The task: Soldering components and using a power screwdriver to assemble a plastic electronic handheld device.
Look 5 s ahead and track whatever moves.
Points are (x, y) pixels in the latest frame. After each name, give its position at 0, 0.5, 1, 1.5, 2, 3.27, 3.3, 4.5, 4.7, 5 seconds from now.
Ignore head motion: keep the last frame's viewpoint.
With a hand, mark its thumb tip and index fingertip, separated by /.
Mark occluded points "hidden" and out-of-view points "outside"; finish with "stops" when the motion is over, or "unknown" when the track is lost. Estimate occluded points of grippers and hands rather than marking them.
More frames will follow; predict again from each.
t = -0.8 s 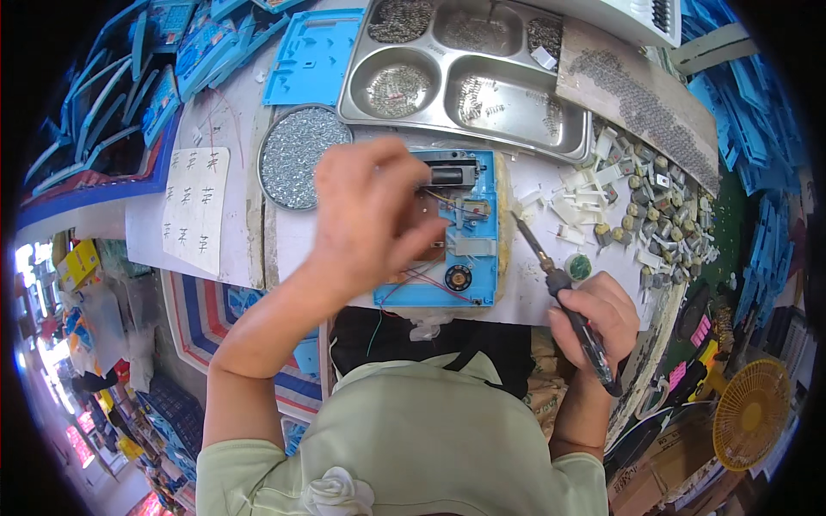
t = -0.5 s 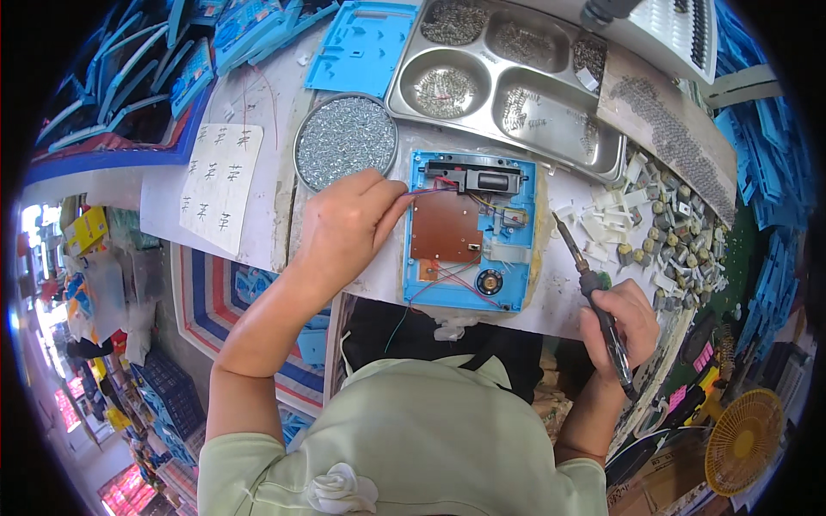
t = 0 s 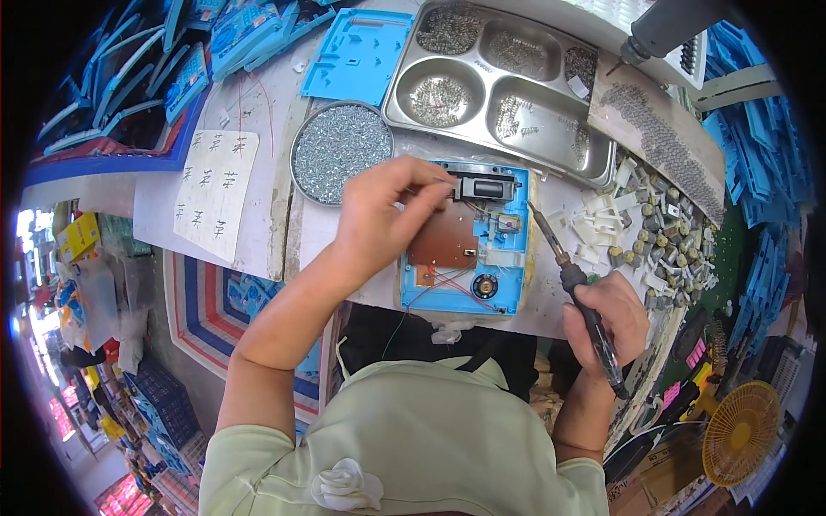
black-handled soldering iron: (577, 286) (574, 284) (568, 278) (543, 223) (551, 229) (586, 251) (583, 255) (531, 273) stops
thin red wire: (462, 197) (473, 206) (459, 202) (453, 202) (473, 210) (477, 206) stops
left hand: (441, 191)/(441, 187) (448, 221)/(459, 199) (441, 207)/(449, 183) (422, 217)/(442, 208) (447, 225)/(461, 216) (465, 215)/(462, 208) stops
right hand: (560, 301)/(582, 287) (559, 299)/(580, 283) (554, 296)/(575, 279) (518, 262)/(538, 223) (531, 260)/(549, 228) (561, 276)/(586, 250) (560, 280)/(583, 256) (525, 290)/(525, 273) (525, 292)/(520, 276) (527, 302)/(518, 284)

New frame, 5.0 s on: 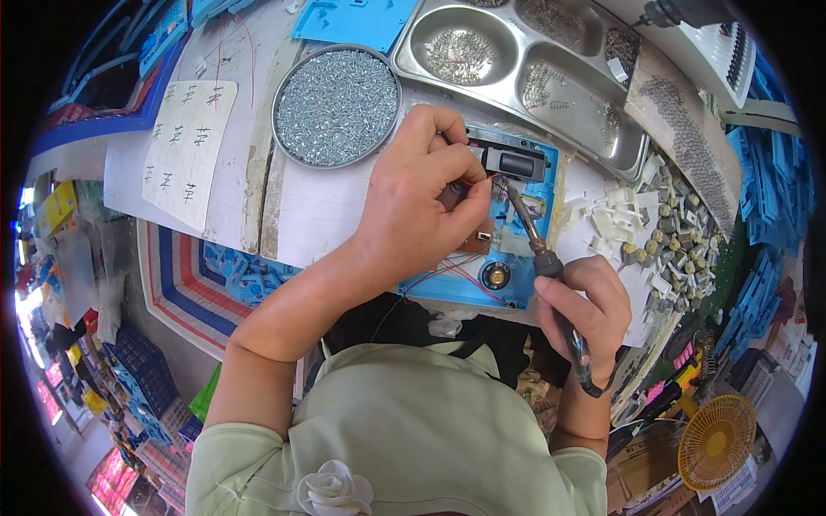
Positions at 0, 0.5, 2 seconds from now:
right hand: (537, 295)/(537, 279) (545, 290)/(549, 280) (550, 279)/(550, 260)

